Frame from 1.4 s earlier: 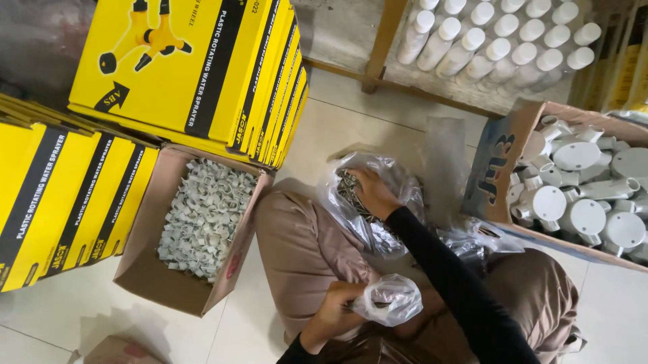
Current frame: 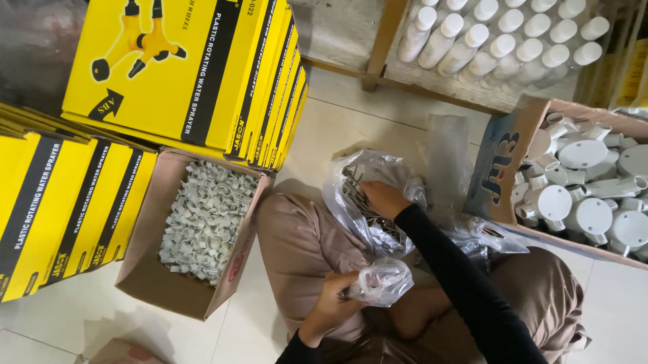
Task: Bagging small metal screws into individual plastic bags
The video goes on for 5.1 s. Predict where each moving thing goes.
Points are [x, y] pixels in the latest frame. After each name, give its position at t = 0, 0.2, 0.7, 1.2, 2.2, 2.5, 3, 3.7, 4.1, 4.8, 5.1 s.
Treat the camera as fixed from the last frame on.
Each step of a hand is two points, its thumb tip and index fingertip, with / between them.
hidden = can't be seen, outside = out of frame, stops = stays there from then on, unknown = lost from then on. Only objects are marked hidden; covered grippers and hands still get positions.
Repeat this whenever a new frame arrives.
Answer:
small clear plastic bag: [383, 282] [382, 284] [402, 333] outside [371, 313] [368, 296] [361, 279] [369, 283] [397, 337] [399, 363] outside
first pinch of metal screws: hidden hidden [432, 337] outside hidden hidden hidden hidden hidden hidden hidden
second pinch of metal screws: hidden hidden hidden hidden hidden hidden hidden [414, 203] outside outside hidden
left hand: [375, 300]/[373, 282] [375, 302]/[374, 289] [385, 338]/[395, 302] outside/[431, 358] [370, 323]/[356, 295] [361, 301]/[358, 294] [354, 282]/[350, 276] [352, 294]/[357, 260] [384, 355]/[381, 297] outside/[381, 316] outside/[386, 317]
right hand: [375, 204]/[366, 197] [379, 192]/[375, 194] [460, 338]/[447, 328] outside [440, 282]/[424, 268] [393, 209]/[386, 198] [373, 198]/[365, 196] [421, 208]/[415, 199] outside outside outside

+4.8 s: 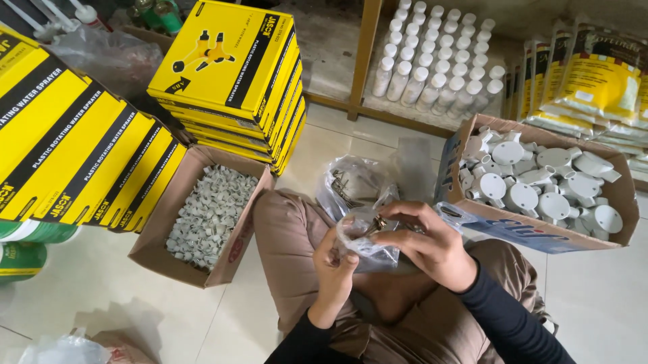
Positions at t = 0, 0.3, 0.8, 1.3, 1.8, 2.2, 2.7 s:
small clear plastic bag: [367, 243] [369, 243] [374, 247] [390, 257] [386, 260] [374, 257] [368, 242]
second pinch of metal screws: [380, 223] hidden hidden hidden [387, 237] [373, 239] [370, 237]
left hand: [353, 257]/[355, 221] [358, 259]/[358, 225] [385, 267]/[370, 209] [391, 278]/[379, 218] [388, 279]/[371, 215] [369, 263]/[364, 223] [365, 249]/[360, 215]
right hand: [392, 240]/[376, 237] [400, 241]/[384, 242] [400, 227]/[388, 230] [408, 225]/[389, 228] [404, 246]/[403, 235] [394, 249]/[395, 240] [390, 244]/[388, 239]

